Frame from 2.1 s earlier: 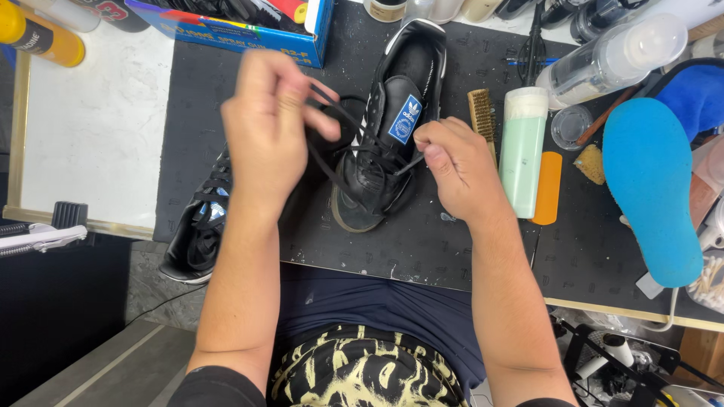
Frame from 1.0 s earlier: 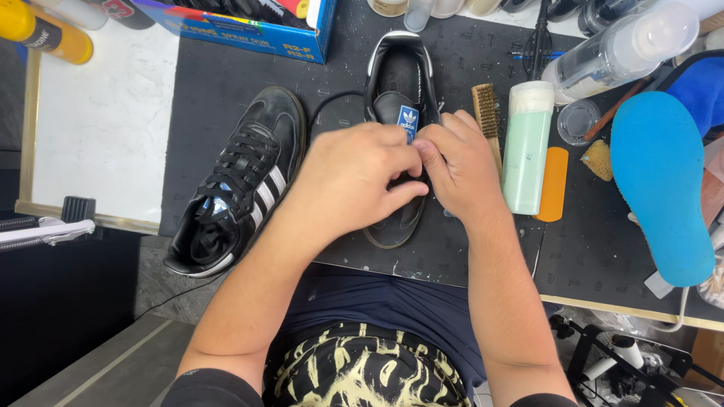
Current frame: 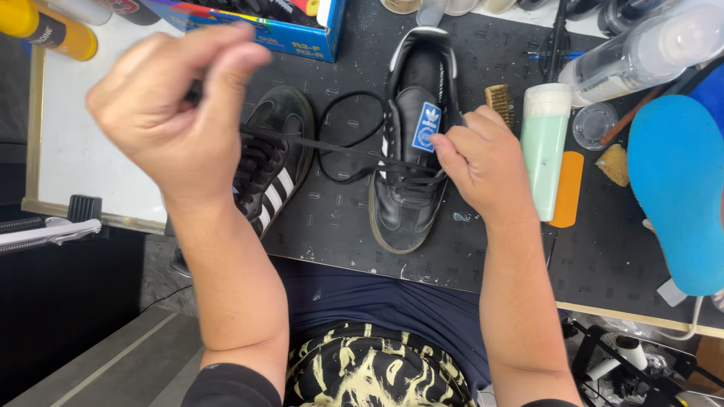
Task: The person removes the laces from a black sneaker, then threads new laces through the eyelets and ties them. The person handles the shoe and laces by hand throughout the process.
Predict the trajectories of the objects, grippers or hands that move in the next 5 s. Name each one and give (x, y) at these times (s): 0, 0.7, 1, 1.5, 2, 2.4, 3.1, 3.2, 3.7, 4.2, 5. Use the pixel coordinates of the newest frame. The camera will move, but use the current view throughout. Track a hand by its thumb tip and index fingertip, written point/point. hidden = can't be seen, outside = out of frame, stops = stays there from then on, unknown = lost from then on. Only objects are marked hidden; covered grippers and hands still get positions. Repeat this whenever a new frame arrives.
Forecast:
black shoelace: (390, 166) (389, 180) (417, 164) (479, 165) (419, 177) (419, 173) (428, 173) (429, 172) (429, 176) (432, 183) (416, 178)
left hand: (263, 35)/(245, 31) (375, 137)/(361, 122) (374, 178)/(376, 157) (439, 175)/(443, 152) (437, 120)/(423, 69) (430, 135)/(425, 112) (431, 134)/(427, 114) (430, 139)/(428, 114) (422, 157)/(426, 125) (416, 169)/(418, 132) (422, 145)/(419, 106)
right hand: (430, 142)/(448, 149) (362, 200)/(380, 132) (528, 153)/(515, 150) (496, 190)/(520, 150) (463, 170)/(466, 155) (447, 161)/(444, 150) (455, 164)/(453, 156) (453, 162)/(451, 156) (446, 170)/(446, 159) (447, 172)/(446, 163) (434, 178)/(428, 163)

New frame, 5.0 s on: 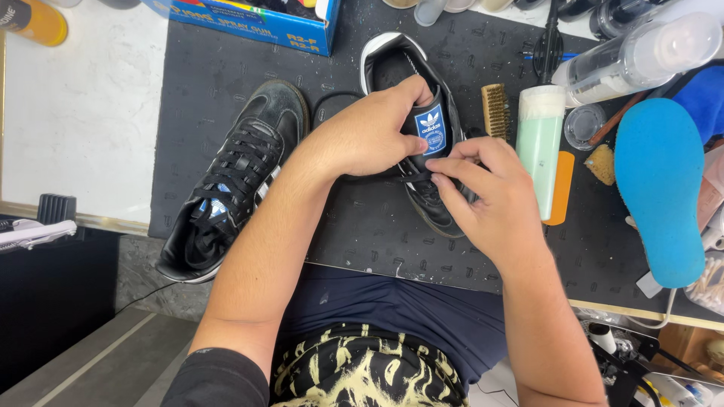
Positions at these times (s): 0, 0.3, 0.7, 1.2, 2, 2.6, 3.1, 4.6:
black sneaker with white stripes: (425, 136) (427, 134) (425, 139) (430, 136) (423, 126) (456, 140) stops
black shoelace: (421, 181) (422, 180) (445, 171) (412, 155) (403, 165) (419, 159) (422, 157) (404, 185)
left hand: (426, 147)/(424, 107) (425, 146)/(424, 104) (414, 180)/(378, 178) (170, 105)/(201, 115) (357, 135)/(369, 103) (360, 119)/(370, 103) (219, 15)/(243, 1) (424, 174)/(382, 169)
right hand: (438, 181)/(434, 166) (437, 168)/(432, 163) (351, 285)/(344, 276) (449, 119)/(439, 83) (458, 132)/(453, 114) (475, 167)/(468, 160) (454, 178)/(472, 169) (442, 182)/(459, 172)

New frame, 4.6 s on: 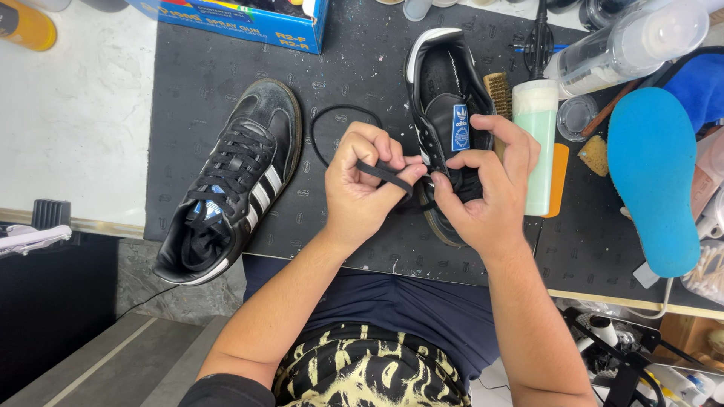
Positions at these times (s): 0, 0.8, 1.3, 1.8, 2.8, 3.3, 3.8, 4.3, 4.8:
black shoelace: (398, 181) (404, 192) (422, 201) (455, 174) (460, 177) (453, 176) (446, 179) (452, 172) (457, 182)
left hand: (417, 169)/(375, 165) (425, 175)/(407, 159) (434, 177)/(436, 160) (445, 192)/(448, 164) (444, 162)/(447, 160) (442, 198)/(451, 155) (429, 203)/(426, 166) (430, 199)/(432, 152) (437, 174)/(442, 140)
right hand: (436, 176)/(453, 166) (451, 170)/(450, 163) (444, 174)/(443, 164) (516, 143)/(517, 147) (688, 165)/(673, 174) (500, 153)/(517, 148) (609, 141)/(603, 150) outside/(682, 163) (494, 151)/(516, 120)

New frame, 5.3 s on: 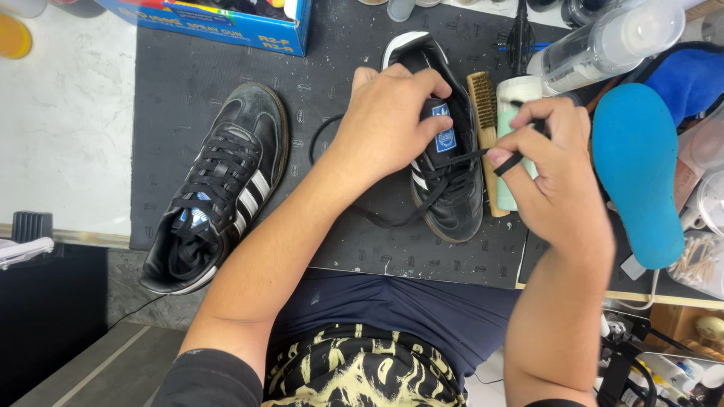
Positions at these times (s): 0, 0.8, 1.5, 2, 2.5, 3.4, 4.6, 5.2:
black sneaker with white stripes: (443, 140) (409, 132) (411, 132) (428, 119) (420, 130) (413, 131) (411, 125) (411, 125)
black shoelace: (448, 172) (420, 164) (422, 159) (421, 190) (424, 168) (417, 165) (387, 146) (402, 157)
left hand: (452, 119)/(444, 89) (420, 116)/(418, 62) (418, 124)/(426, 115) (429, 162)/(427, 154) (413, 131)/(410, 108) (440, 100)/(437, 81) (319, 128)/(307, 101) (361, 194)/(374, 180)
right hand: (495, 156)/(496, 151) (493, 112)/(487, 140) (507, 131)/(501, 135) (456, 131)/(446, 114) (446, 134)/(444, 111) (483, 143)/(468, 157) (354, 251)/(338, 218) (417, 222)/(415, 213)

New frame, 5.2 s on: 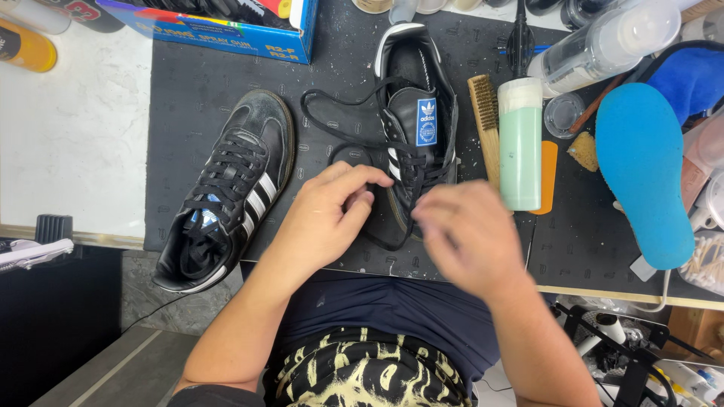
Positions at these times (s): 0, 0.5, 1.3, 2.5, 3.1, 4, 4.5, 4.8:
black shoelace: (405, 161) (412, 167) (420, 179) (409, 186) (411, 183) (419, 169) (428, 168) (429, 168)
left hand: (366, 196)/(378, 183) (409, 186)/(404, 171) (408, 169)/(410, 168) (413, 169)/(420, 94) (415, 168)/(414, 103) (410, 157)/(412, 109) (407, 155)/(405, 102) (407, 155)/(404, 101)
right hand: (421, 223)/(418, 213) (427, 130)/(424, 81) (424, 126)/(433, 107) (430, 173)/(434, 153) (430, 171)/(434, 155) (490, 158)/(495, 153) (629, 183)/(627, 171) (587, 203)/(592, 180)

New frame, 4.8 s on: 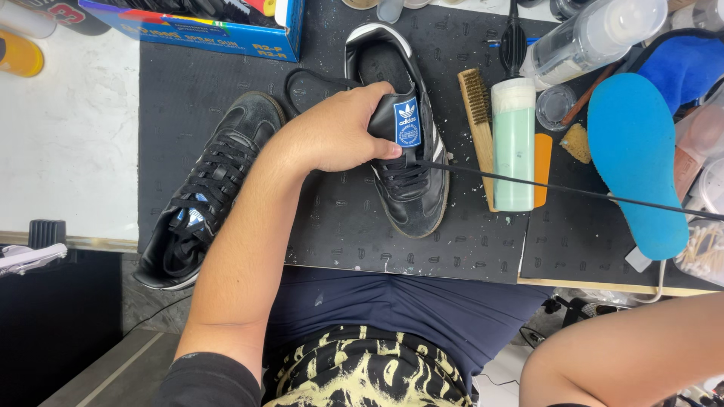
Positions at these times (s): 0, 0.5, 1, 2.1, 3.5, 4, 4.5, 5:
black sneaker with white stripes: (403, 131) (405, 133) (405, 133) (403, 135) (418, 114) (366, 144) (336, 140) (396, 124)
black shoelace: (416, 165) (416, 171) (413, 170) (412, 172) (429, 160) (274, 94) (328, 161) (373, 131)
left hand: (396, 153)/(392, 99) (395, 169)/(402, 99) (390, 175)/(399, 118) (397, 170)/(401, 133) (424, 153)/(421, 148) (369, 169)/(369, 163) (35, 135)/(37, 132) outside
right hand: (573, 197)/(578, 174) (431, 180)/(445, 156) (449, 142)/(446, 148) (440, 165)/(446, 149) (442, 148)/(448, 124) (380, 159)/(377, 149) (367, 143)/(366, 138) (431, 123)/(424, 116)

